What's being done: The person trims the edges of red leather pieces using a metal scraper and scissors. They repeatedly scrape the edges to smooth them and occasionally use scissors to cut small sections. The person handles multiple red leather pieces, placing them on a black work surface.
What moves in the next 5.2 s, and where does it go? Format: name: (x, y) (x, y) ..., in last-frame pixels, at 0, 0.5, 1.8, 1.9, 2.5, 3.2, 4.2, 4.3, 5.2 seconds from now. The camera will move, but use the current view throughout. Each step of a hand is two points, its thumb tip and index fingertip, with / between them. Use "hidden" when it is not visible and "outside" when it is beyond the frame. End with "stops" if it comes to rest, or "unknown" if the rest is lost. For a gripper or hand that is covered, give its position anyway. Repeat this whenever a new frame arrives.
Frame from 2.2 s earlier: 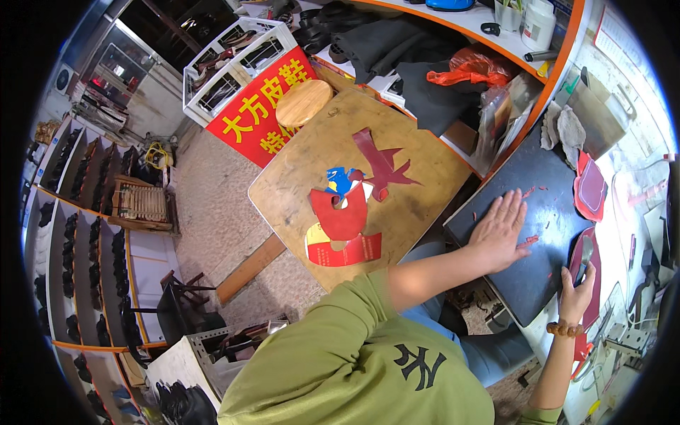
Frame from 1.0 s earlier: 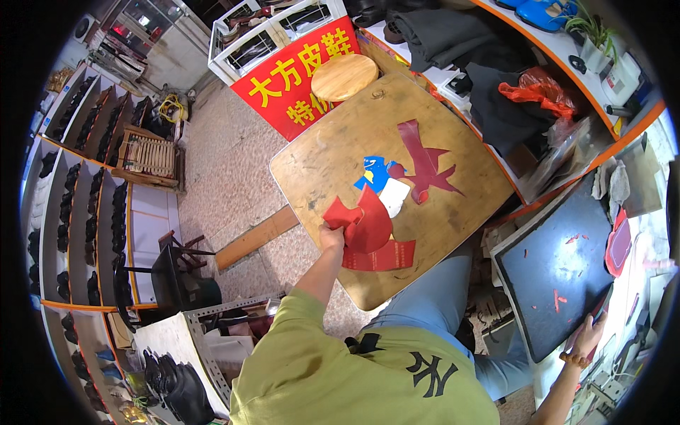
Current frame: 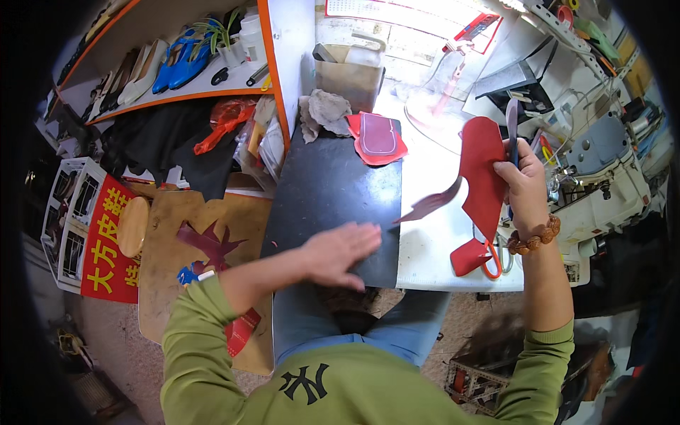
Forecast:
large curved red leather piece: (481, 172) (422, 160) (354, 211) (355, 212) (354, 211) (356, 212) stops
metal skiving knife: (512, 133) (481, 146) (368, 285) (368, 285) (368, 280) (366, 265) (359, 298) (358, 297) (357, 285)
left hand: (359, 282)/(374, 236) (346, 260)/(370, 251) (357, 285)/(363, 287) (357, 285)/(362, 286) (356, 286)/(363, 286) (356, 284)/(363, 287) (363, 301)/(364, 287) (363, 303)/(364, 288) (358, 296)/(365, 289)
right hand: (496, 163)/(495, 153) (440, 167)/(446, 163) (382, 303)/(375, 286) (382, 303)/(374, 285) (382, 299)/(374, 279) (377, 285)/(370, 267) (378, 324)/(370, 299) (377, 323)/(369, 297) (372, 311)/(366, 283)

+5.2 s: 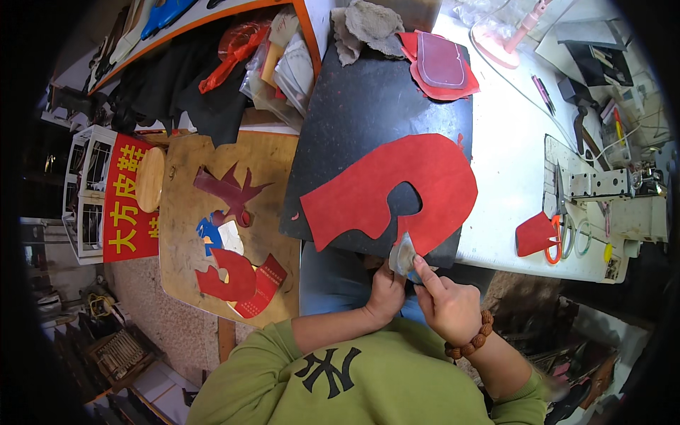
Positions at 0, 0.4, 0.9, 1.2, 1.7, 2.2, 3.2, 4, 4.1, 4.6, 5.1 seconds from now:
large curved red leather piece: (409, 161) (409, 163) (409, 161) (407, 161) (407, 160) (414, 163) (454, 207) stops
metal skiving knife: (405, 258) (405, 250) (405, 242) (406, 235) (433, 223) (487, 151) (488, 264) (393, 252) (391, 251) (389, 245) (386, 241)
left hand: (401, 264)/(411, 256) (404, 262)/(407, 256) (405, 261)/(408, 257) (403, 260)/(407, 260) (405, 256)/(414, 264) (406, 248)/(398, 208) (397, 269)/(400, 271) (399, 266)/(407, 264) stops
right hand: (419, 291)/(417, 259) (420, 284)/(418, 250) (420, 274)/(419, 241) (422, 267)/(420, 233) (440, 258)/(445, 222) (479, 174)/(490, 169) (451, 279)/(461, 266) (406, 285)/(407, 252) (405, 283)/(405, 251) (403, 278)/(401, 246) (400, 271)/(400, 240)

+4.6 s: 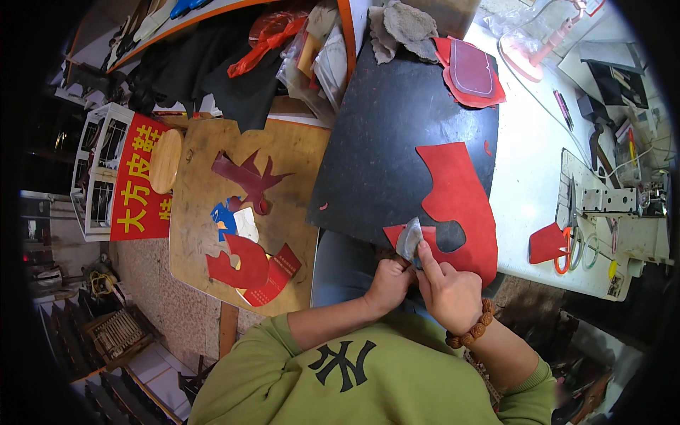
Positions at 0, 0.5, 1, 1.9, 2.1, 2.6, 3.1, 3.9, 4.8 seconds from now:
metal skiving knife: (411, 242) (409, 238) (401, 248) (401, 228) (399, 251) (396, 245) (394, 239) (396, 245) (395, 247)
left hand: (417, 266)/(426, 261) (417, 263)/(425, 265) (404, 260)/(414, 251) (409, 255)/(419, 257) (407, 260)/(417, 255) (410, 263)/(417, 255) (409, 266)/(417, 264) (408, 259)/(418, 256) (410, 259)/(419, 255)
right hand: (422, 276)/(423, 244) (419, 268)/(423, 238) (411, 277)/(414, 247) (413, 259)/(415, 229) (410, 282)/(413, 250) (408, 276)/(408, 243) (405, 269)/(405, 235) (409, 276)/(409, 244) (409, 277)/(409, 246)

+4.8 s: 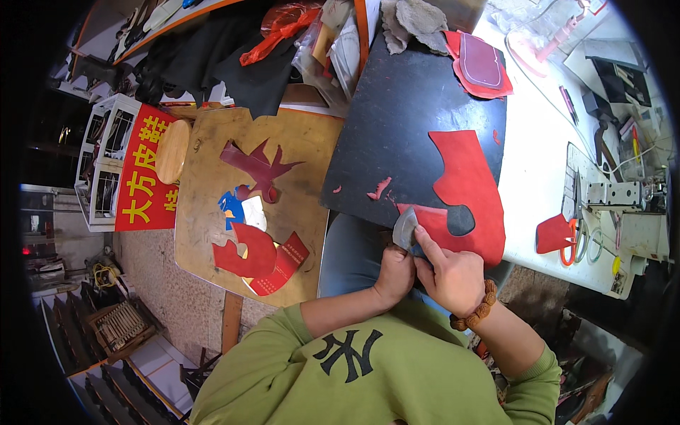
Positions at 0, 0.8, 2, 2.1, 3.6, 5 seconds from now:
large curved red leather piece: (478, 198) (479, 197) (465, 156) (461, 154) (461, 148) (466, 155)
metal skiving knife: (406, 232) (409, 217) (442, 148) (435, 151) (453, 254) (468, 234)
left hand: (419, 245)/(429, 242) (418, 248)/(425, 255) (407, 223)/(413, 241) (403, 223)/(408, 240) (431, 242)/(434, 246) (431, 241)/(437, 248)
right hand: (420, 263)/(420, 231) (422, 248)/(422, 214) (453, 181)/(453, 138) (453, 182)/(444, 139) (455, 286)/(456, 261) (476, 264)/(473, 240)

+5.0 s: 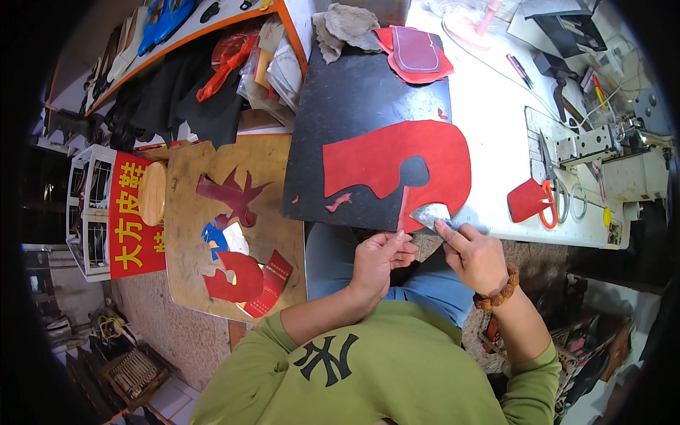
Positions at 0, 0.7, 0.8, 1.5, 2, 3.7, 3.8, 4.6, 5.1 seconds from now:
large curved red leather piece: (416, 142) (420, 144) (420, 143) (425, 147) (427, 149) (426, 150) (425, 151) (404, 180) (410, 229)
metal skiving knife: (433, 218) (418, 240) (418, 239) (419, 239) (430, 209) (432, 224) (435, 219) (437, 154) (443, 234)
left hand: (398, 232)/(407, 238) (399, 233)/(401, 229) (399, 233)/(401, 229) (400, 234)/(402, 229) (399, 235)/(401, 229) (395, 229)/(406, 242) (395, 229)/(406, 243) (381, 254)/(381, 244) (412, 237)/(418, 239)
right hand: (449, 245)/(439, 223) (427, 273)/(422, 248) (427, 273)/(421, 248) (426, 274)/(422, 248) (435, 242)/(433, 215) (446, 252)/(440, 223) (448, 251)/(442, 221) (441, 187)/(443, 157) (445, 251)/(435, 221)

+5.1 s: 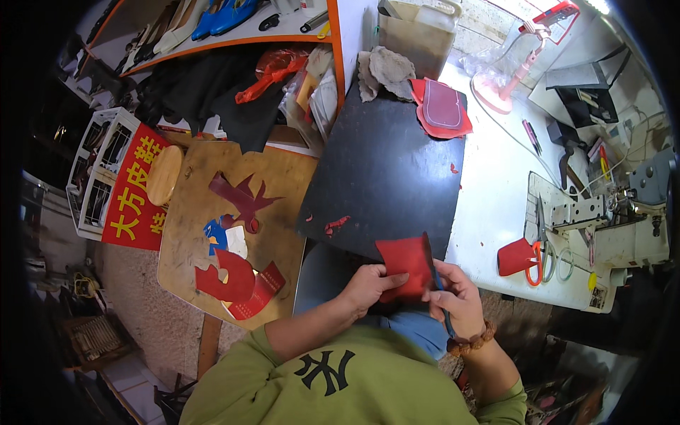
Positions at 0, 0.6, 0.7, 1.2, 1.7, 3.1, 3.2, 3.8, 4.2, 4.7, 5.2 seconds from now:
large curved red leather piece: (406, 266) (408, 261) (408, 261) (416, 260) (394, 260) (414, 260) stops
metal skiving knife: (435, 274) (396, 263) (394, 263) (385, 242) (400, 234) (390, 247) (386, 239) (398, 264) (397, 262) (396, 260) (394, 253)
right hand: (433, 289)/(430, 262) (407, 291)/(407, 261) (405, 291)/(407, 261) (395, 270)/(396, 239) (407, 268)/(413, 238) (398, 275)/(401, 246) (399, 268)/(402, 238) (408, 292)/(410, 263) (407, 289)/(408, 259) (408, 286)/(408, 256) (405, 280)/(406, 251)

